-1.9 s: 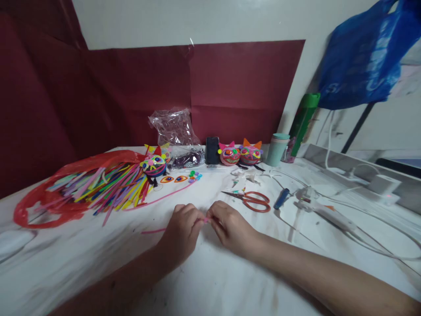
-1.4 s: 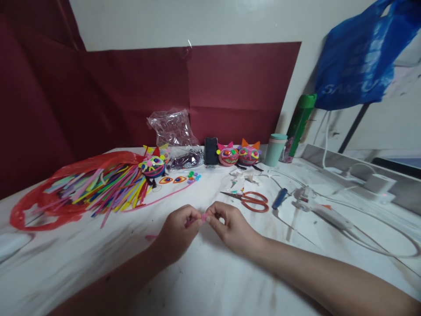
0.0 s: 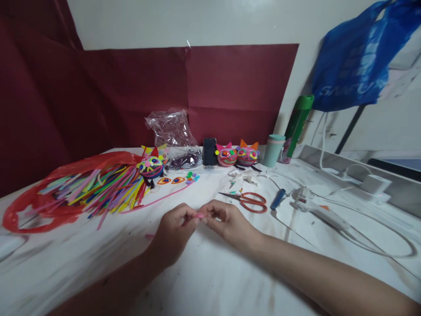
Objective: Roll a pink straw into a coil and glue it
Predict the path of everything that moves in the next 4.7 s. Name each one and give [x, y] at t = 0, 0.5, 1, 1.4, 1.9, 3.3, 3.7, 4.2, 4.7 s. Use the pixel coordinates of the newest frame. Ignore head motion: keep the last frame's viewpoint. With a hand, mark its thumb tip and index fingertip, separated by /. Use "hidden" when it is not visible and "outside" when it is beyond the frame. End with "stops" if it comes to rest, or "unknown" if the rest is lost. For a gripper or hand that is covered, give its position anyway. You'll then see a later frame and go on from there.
right hand: [201, 219]/[201, 221] [207, 217]/[207, 224] [201, 215]/[203, 219] [206, 220]/[209, 226] [204, 215]/[206, 221] [202, 222]/[203, 225] [204, 216]/[206, 222] [199, 217]/[200, 218] [206, 219]/[207, 226]

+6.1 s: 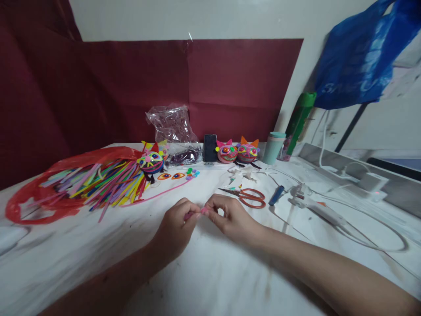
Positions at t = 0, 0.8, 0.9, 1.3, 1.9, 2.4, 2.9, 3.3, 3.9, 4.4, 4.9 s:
right hand: [206, 212]/[207, 218] [206, 210]/[206, 216] [209, 214]/[205, 219] [201, 210]/[199, 209] [209, 216]/[206, 221] [203, 209]/[205, 216] [199, 214]/[200, 214] [205, 208]/[206, 215] [201, 211]/[201, 214] [206, 217]/[207, 223] [202, 209]/[202, 214]

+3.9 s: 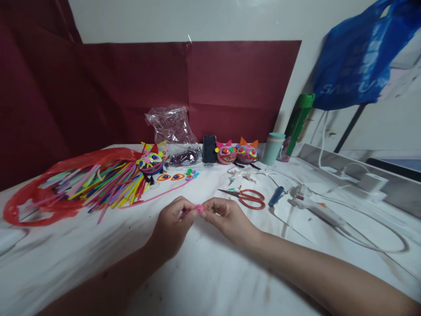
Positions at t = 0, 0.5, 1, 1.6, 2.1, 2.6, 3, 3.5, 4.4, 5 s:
right hand: [201, 212]/[201, 215] [206, 218]/[207, 224] [201, 210]/[202, 216] [198, 217]/[200, 217] [204, 218]/[205, 225] [201, 214]/[203, 219] stops

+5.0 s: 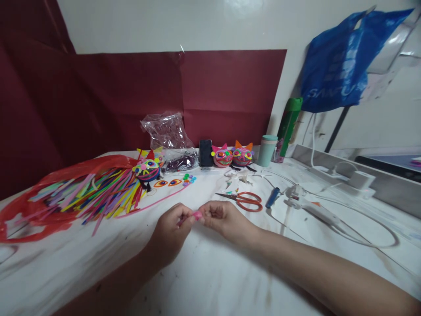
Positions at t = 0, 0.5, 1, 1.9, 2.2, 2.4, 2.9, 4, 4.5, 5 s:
pink pipe cleaner (straw): [197, 215] [199, 216] [197, 214] [197, 214] [198, 216] [197, 216] [201, 220] [201, 220] [203, 222] [205, 217]
left hand: [194, 217]/[192, 226] [195, 219]/[193, 228] [195, 215]/[192, 223] [198, 218]/[195, 225] [199, 219]/[194, 228] [197, 218]/[192, 228] [196, 221]/[195, 229] [199, 223]/[195, 233] [199, 224]/[195, 234] [201, 224]/[200, 231]
right hand: [198, 221]/[200, 223] [199, 217]/[207, 225] [197, 216]/[199, 221] [200, 215]/[200, 221] [204, 219]/[202, 224] [201, 220]/[200, 225] [204, 222]/[203, 226] [202, 225]/[204, 231] [205, 225]/[208, 233] [204, 218]/[208, 226]

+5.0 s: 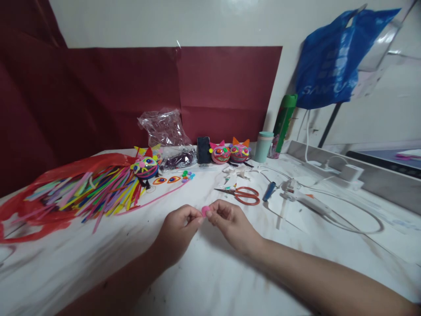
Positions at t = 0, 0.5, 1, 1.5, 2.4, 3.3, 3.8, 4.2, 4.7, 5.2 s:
pink pipe cleaner (straw): [205, 211] [204, 218] [203, 216] [202, 216] [187, 215] [185, 219] [185, 216] [189, 221] [189, 214] [188, 221]
left hand: [202, 218]/[201, 224] [200, 220]/[196, 229] [199, 218]/[197, 226] [200, 218]/[197, 225] [186, 218]/[182, 226] [182, 221]/[180, 228] [185, 218]/[184, 226] [185, 223]/[181, 232] stops
right hand: [205, 211]/[208, 219] [204, 221]/[209, 228] [203, 215]/[207, 225] [201, 219]/[206, 225] [185, 215]/[190, 225] [186, 220]/[191, 229] [184, 217]/[188, 224] [190, 223]/[194, 232] [187, 215]/[191, 223] [185, 226]/[191, 231]

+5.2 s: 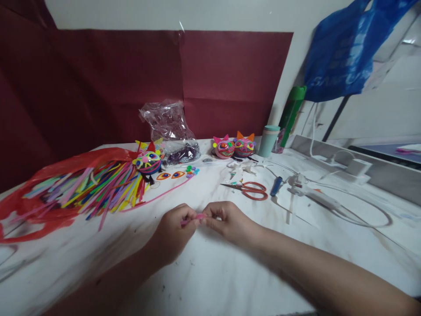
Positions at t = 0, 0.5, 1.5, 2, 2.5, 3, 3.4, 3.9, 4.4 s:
pink pipe cleaner (straw): [200, 217] [201, 213] [200, 213] [200, 213] [200, 212] [204, 205] [199, 212] [202, 216] [200, 218]
left hand: [199, 219]/[196, 227] [196, 216]/[195, 222] [195, 215]/[195, 223] [197, 217]/[195, 223] [195, 214]/[193, 220] [200, 216]/[199, 219] [197, 216]/[195, 225] [201, 218]/[200, 226] [199, 221]/[196, 229]
right hand: [198, 222]/[203, 227] [202, 214]/[205, 222] [201, 214]/[204, 224] [200, 215]/[204, 222] [200, 211]/[206, 221] [204, 205]/[212, 215] [201, 214]/[207, 223] [205, 219]/[204, 226] [203, 221]/[205, 229]

